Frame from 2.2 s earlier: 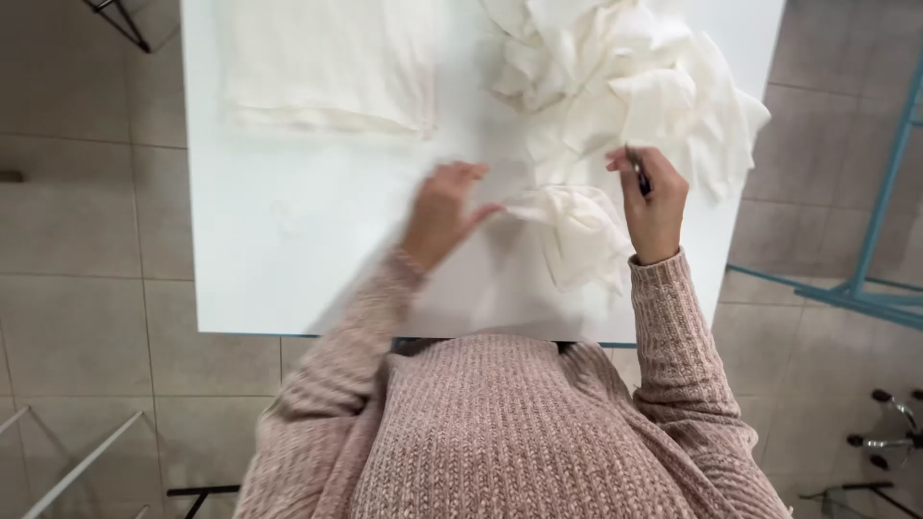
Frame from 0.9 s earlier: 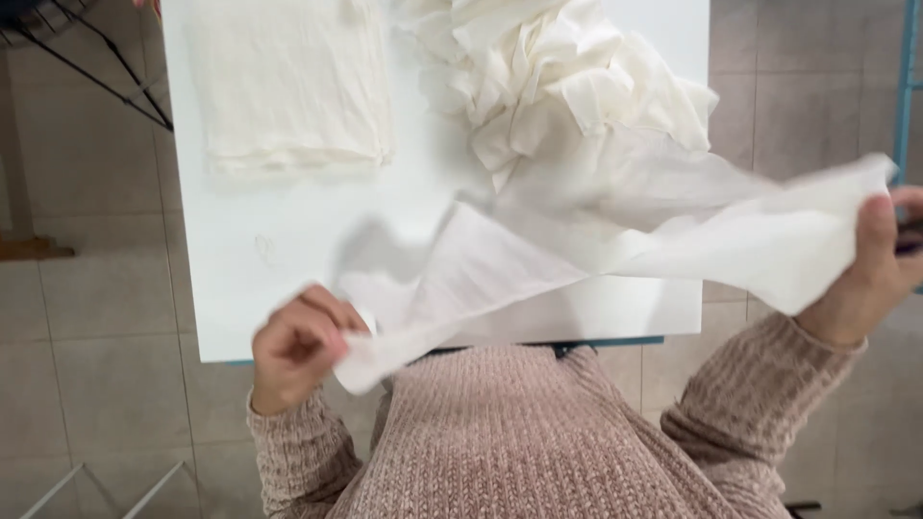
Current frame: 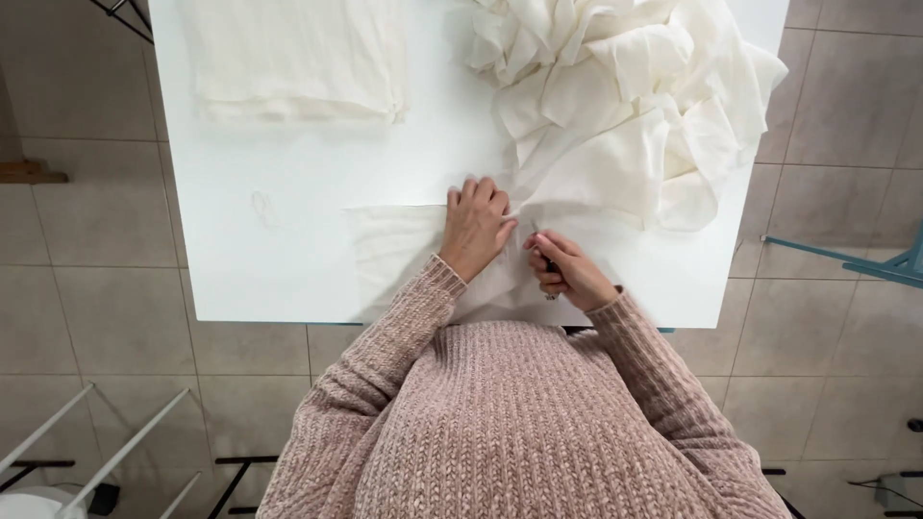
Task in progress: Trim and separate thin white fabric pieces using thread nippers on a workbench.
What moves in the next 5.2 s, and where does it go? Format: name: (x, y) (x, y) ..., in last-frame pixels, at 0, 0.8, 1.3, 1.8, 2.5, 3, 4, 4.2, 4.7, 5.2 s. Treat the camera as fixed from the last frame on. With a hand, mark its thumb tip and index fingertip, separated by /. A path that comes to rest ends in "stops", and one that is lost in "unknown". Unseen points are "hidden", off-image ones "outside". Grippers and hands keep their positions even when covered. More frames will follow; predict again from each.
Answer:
black thread nippers: (547, 262) (541, 238) (534, 231) (542, 199) outside (472, 107) (706, 179) (668, 152) (751, 219) (725, 265)
thin white fabric piece: (418, 259) (411, 263) (415, 261) (463, 276) outside (326, 17) (322, 41) stops
thin white fabric piece: (613, 173) (613, 173) (613, 173) (613, 173) (613, 173) (613, 173) (701, 192) (652, 226) (674, 289) (732, 365)
left hand: (514, 224)/(500, 212) (513, 216)/(516, 216) (512, 216)/(517, 215) (499, 224)/(496, 192) outside (268, 114)/(276, 110) (588, 207)/(579, 193) (523, 230)/(526, 223) (439, 283)/(457, 292) (622, 290)/(613, 277)
right hand: (539, 232)/(527, 244) (537, 213)/(531, 239) (535, 211)/(532, 240) (516, 205)/(519, 203) outside (455, 100)/(454, 90) (683, 168)/(696, 142) (653, 151)/(658, 138) (712, 217)/(716, 203) (683, 276)/(688, 266)

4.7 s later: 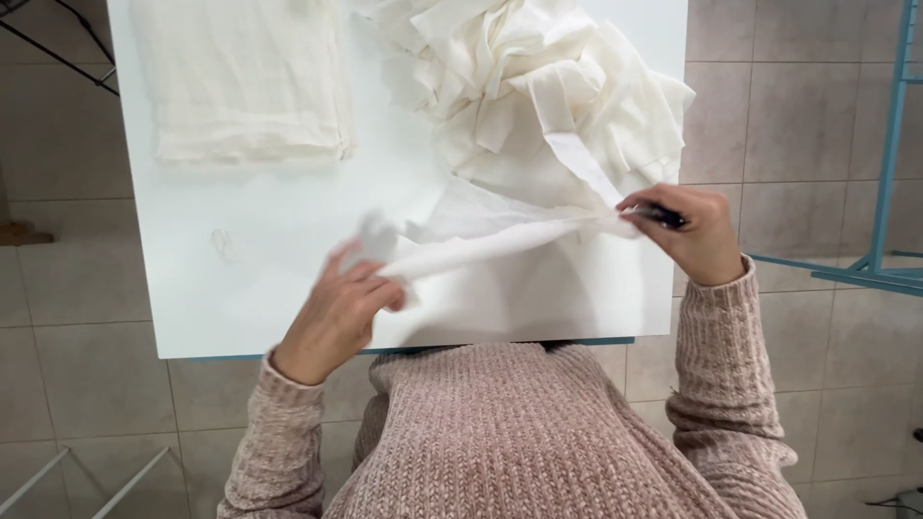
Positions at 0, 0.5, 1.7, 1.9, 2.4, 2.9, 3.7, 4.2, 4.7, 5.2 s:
black thread nippers: (659, 215) (633, 255) (483, 283) (483, 284) (512, 281) (506, 263) (512, 186) (503, 186) outside outside
thin white fabric piece: (483, 238) (543, 306) (392, 286) (391, 287) (380, 299) (293, 317) (226, 168) (259, 131) outside outside
left hand: (377, 297)/(394, 304) (543, 287)/(536, 276) (464, 275)/(467, 271) (464, 279)/(468, 275) (468, 273)/(472, 266) (383, 253)/(380, 256) (155, 167)/(169, 166) (169, 156)/(185, 157) outside unknown
right hand: (627, 217)/(626, 203) (599, 269)/(601, 259) (484, 265)/(478, 295) (484, 267)/(480, 299) (472, 291)/(481, 265) (477, 239)/(473, 233) (455, 197)/(475, 181) (460, 192)/(469, 185) outside outside

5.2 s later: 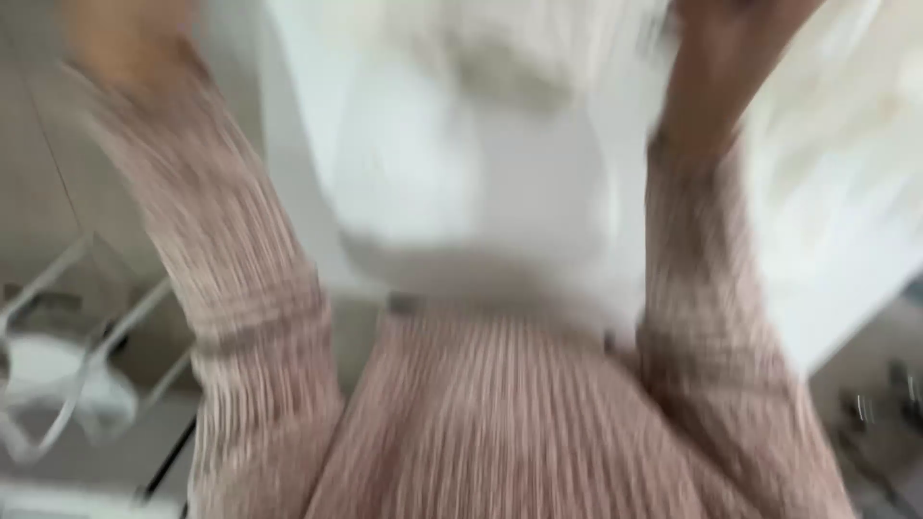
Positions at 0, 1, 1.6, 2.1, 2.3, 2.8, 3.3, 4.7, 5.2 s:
black thread nippers: (669, 160) (621, 240) (854, 449) (679, 306) (677, 307) outside (646, 334) (590, 382) (638, 366)
thin white fabric piece: (483, 43) (499, 194) (398, 306) stops
thin white fabric piece: outside outside (810, 445) (656, 476) (607, 489) outside (522, 426) (482, 404) (520, 411)
thin white fabric piece: hidden hidden hidden hidden hidden hidden (724, 483) (662, 493) (662, 493)
right hand: (634, 14)/(648, 14) (574, 237)/(602, 232) (841, 411)/(836, 410) (680, 293)/(665, 283) (659, 312)/(663, 297) (859, 506)/(868, 484) (622, 331)/(632, 323) (594, 366)/(580, 383) (595, 361)/(598, 351)

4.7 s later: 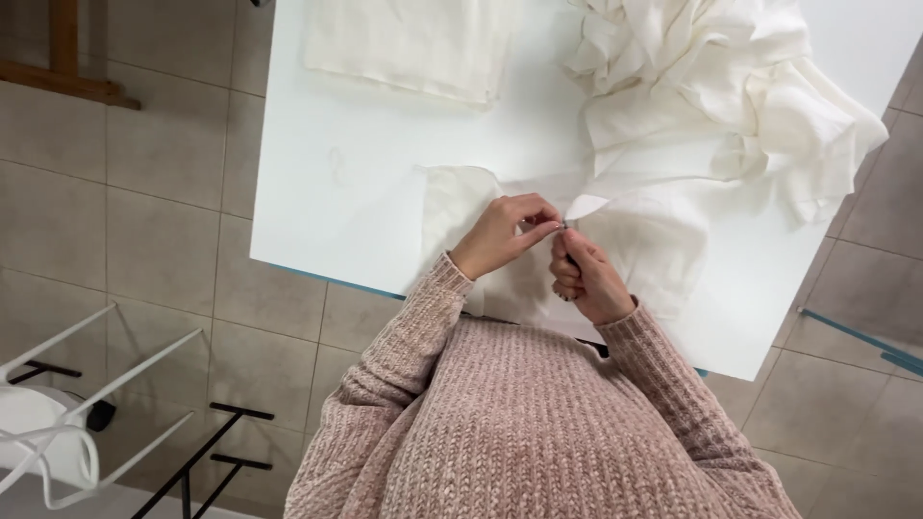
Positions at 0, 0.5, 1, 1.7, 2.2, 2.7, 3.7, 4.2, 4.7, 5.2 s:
black thread nippers: (568, 248) (612, 234) (542, 242) (455, 253) (451, 250) (518, 237) (552, 62) outside outside outside
thin white fabric piece: (469, 231) (502, 262) (527, 214) (528, 222) (531, 221) (529, 228) (496, 168) (486, 171) (483, 165) (473, 166)
left hand: (558, 226)/(558, 226) (548, 234)/(550, 217) (449, 244)/(456, 243) (429, 224)/(426, 223) (429, 231)/(428, 231) (390, 163)/(381, 135) (446, 132)/(452, 107) (504, 104)/(529, 85) (481, 115)/(499, 103) (474, 117)/(489, 105)
right hand: (572, 231)/(559, 250) (573, 229)/(577, 223) (595, 125)/(613, 129) (453, 236)/(442, 257) (445, 232)/(443, 254) (516, 209)/(508, 226) (539, 76)/(527, 46) outside outside outside

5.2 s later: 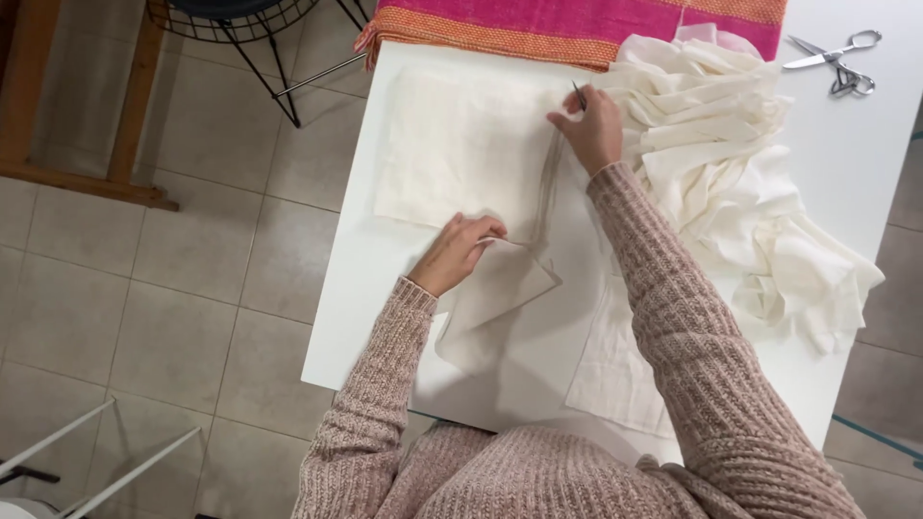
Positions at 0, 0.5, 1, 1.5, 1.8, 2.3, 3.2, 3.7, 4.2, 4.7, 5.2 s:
black thread nippers: (580, 98) (562, 217) (548, 153) (634, 128) (571, 241) (719, 304) (647, 391) (628, 376) (661, 331) (813, 343) hidden
thin white fabric piece: (493, 296) (479, 264) (461, 199) (495, 155) (518, 164) (538, 214) stops
thin white fabric piece: (617, 368) (617, 368) (617, 368) (617, 368) (617, 368) (617, 368) (554, 372) (558, 382) (571, 392) (545, 401) (502, 377)
thin white fabric piece: hidden hidden hidden hidden hidden hidden (725, 312) (725, 312) (657, 346) (691, 347) (652, 352)
left hand: (490, 243)/(504, 235) (458, 198)/(462, 183) (459, 148)/(466, 135) (393, 73)/(406, 56) (402, 191)/(420, 190) (492, 254)/(506, 249) (602, 332)/(596, 309) (611, 338)/(598, 336) (604, 378)/(605, 368) (540, 357)/(542, 349) (546, 369)/(546, 362)
right hand: (549, 116)/(561, 108) (539, 257)/(532, 237) (504, 162)/(507, 146) (586, 101)/(590, 103) (556, 229)/(551, 225) (708, 297)/(697, 294) (647, 363)/(629, 361) (634, 355)/(613, 372) (637, 322)/(625, 310) (785, 333)/(797, 330) (681, 419)/(681, 392)

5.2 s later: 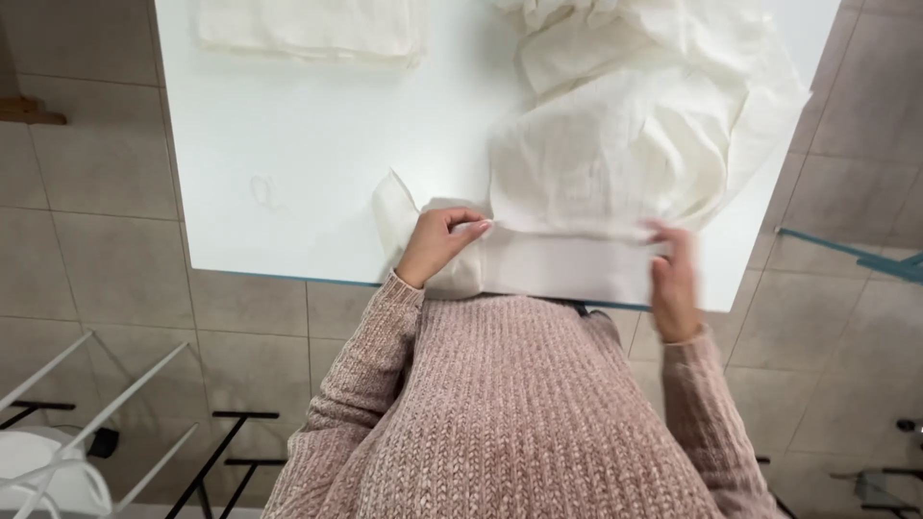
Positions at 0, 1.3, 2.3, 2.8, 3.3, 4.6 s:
black thread nippers: hidden (516, 254) outside (480, 74) (644, 179) (597, 271)
thin white fabric piece: (425, 238) (423, 241) outside outside (312, 16) (312, 16)
thin white fabric piece: (584, 173) (550, 178) (550, 178) (550, 178) (550, 178) (639, 191)
left hand: (487, 226)/(488, 221) (484, 238)/(489, 230) outside (242, 53)/(258, 35) (490, 217)/(494, 192) (581, 249)/(582, 254)
right hand: (633, 254)/(635, 227) (513, 230)/(508, 247) outside (459, 61)/(462, 52) (636, 173)/(621, 169) (602, 260)/(583, 283)

